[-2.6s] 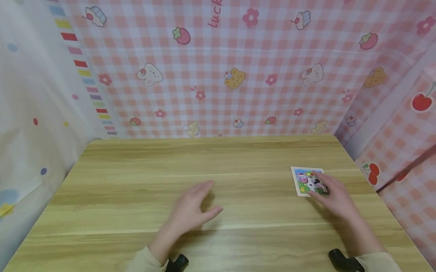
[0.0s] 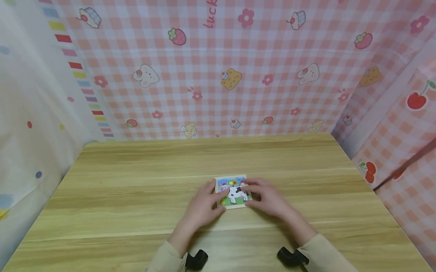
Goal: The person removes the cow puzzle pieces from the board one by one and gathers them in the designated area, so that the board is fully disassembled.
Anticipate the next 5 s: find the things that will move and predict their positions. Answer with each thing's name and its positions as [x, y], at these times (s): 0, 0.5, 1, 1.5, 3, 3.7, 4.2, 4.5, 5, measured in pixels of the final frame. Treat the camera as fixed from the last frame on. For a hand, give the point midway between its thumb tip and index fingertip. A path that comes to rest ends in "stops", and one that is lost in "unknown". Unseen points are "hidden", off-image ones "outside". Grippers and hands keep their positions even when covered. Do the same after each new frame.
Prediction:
wooden cow puzzle board: [234, 192] [224, 194] stops
blue and pink corner puzzle piece: [223, 183] [213, 185] [213, 186] [213, 186] [212, 185] [212, 184] [213, 183] [224, 180] [249, 176]
blue and yellow edge puzzle piece: [232, 182] [222, 184] stops
blue windmill corner puzzle piece: [241, 181] [232, 183] stops
pink cow face puzzle piece: [224, 190] [215, 193] stops
left hand: [226, 196] [217, 199] stops
right hand: [241, 193] [233, 195] [227, 181] [213, 180] [209, 182] [210, 179] [211, 179] [221, 175] [245, 170]

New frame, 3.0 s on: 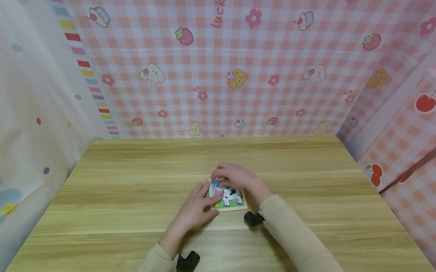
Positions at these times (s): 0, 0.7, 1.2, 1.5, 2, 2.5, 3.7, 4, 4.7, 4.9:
blue and pink corner puzzle piece: [216, 184] [216, 183] [217, 182] [228, 179] [253, 177] [262, 176] stops
right hand: [213, 182] [214, 178] [215, 178] [226, 175] [249, 171] [256, 170] [238, 176] [228, 186] [223, 188] [221, 187]

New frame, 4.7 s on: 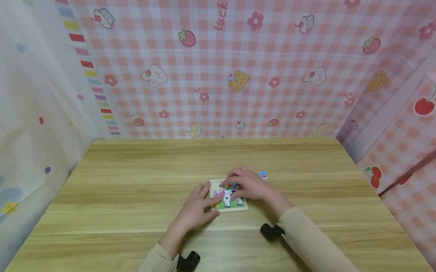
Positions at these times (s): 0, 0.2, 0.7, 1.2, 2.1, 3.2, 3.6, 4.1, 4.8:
blue and yellow edge puzzle piece: [227, 186] [227, 186] [227, 184] [227, 183] [226, 183] [226, 183] [226, 183] [237, 183] [262, 180]
right hand: [223, 189] [222, 188] [221, 185] [221, 185] [221, 182] [222, 181] [223, 181] [235, 180] [257, 177]

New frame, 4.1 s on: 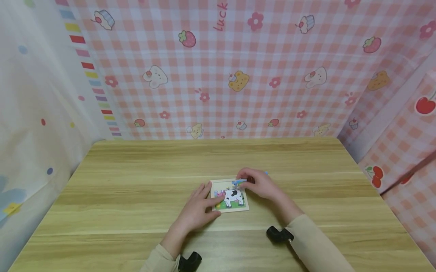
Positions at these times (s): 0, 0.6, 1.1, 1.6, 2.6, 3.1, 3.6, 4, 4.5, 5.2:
blue and yellow edge puzzle piece: [238, 183] [263, 180] [275, 176] stops
right hand: [236, 180] [258, 177] [270, 174] [272, 171] [274, 168] [257, 174] [239, 184] [234, 188] stops

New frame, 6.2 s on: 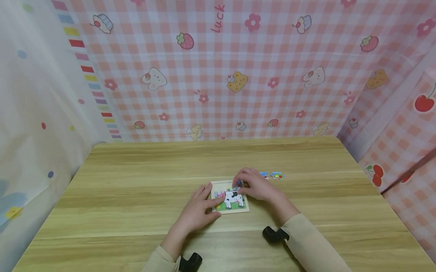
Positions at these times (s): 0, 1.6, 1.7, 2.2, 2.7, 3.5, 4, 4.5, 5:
blue windmill corner puzzle piece: [240, 184] [258, 185] [263, 185] [282, 182] [290, 179] stops
right hand: [233, 187] [252, 181] [256, 181] [276, 178] [283, 174] [284, 171] [289, 167] [272, 172] [241, 181]

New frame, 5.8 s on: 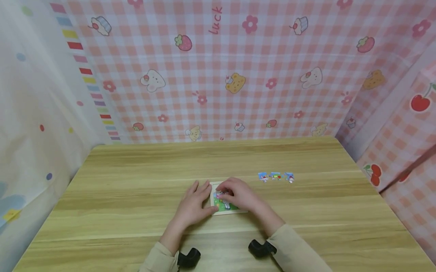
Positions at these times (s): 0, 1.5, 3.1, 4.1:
pink cow face puzzle piece: [218, 196] [219, 195] [261, 190] [267, 187]
right hand: [217, 191] [217, 192] [256, 186] [263, 182]

